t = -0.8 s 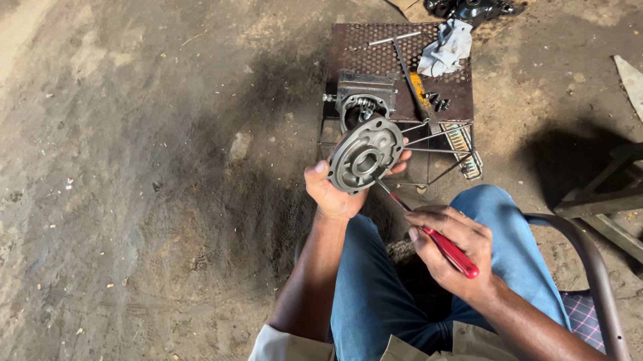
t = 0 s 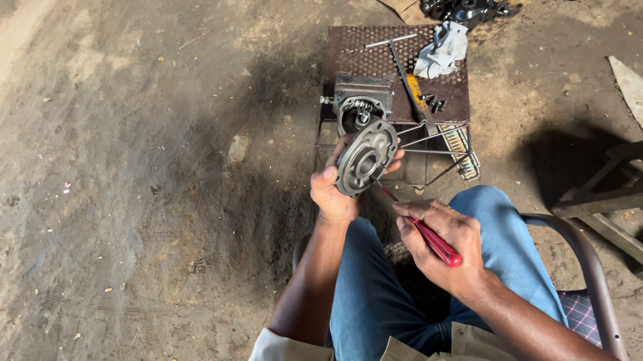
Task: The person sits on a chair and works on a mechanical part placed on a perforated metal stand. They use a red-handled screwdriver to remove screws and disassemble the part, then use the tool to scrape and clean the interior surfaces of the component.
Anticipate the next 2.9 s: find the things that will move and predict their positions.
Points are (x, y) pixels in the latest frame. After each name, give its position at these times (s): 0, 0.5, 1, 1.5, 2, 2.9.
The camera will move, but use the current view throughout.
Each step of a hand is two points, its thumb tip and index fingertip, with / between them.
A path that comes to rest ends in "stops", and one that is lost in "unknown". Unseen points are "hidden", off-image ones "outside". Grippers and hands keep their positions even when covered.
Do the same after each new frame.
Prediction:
round gray metal housing cover: (367, 158) (365, 158) (365, 158) (354, 147) (363, 147) (364, 152)
red-handled screwdriver: (420, 227) (410, 227) (424, 218) (452, 230) (423, 228) (397, 236)
left hand: (332, 168)/(372, 130) (330, 168)/(368, 126) (330, 166)/(370, 126) (310, 147)/(359, 116) (319, 145)/(371, 128) (347, 157)/(363, 129)
right hand: (403, 220)/(401, 207) (397, 222)/(394, 205) (410, 212)/(407, 196) (427, 225)/(431, 214) (402, 226)/(400, 208) (383, 221)/(374, 196)

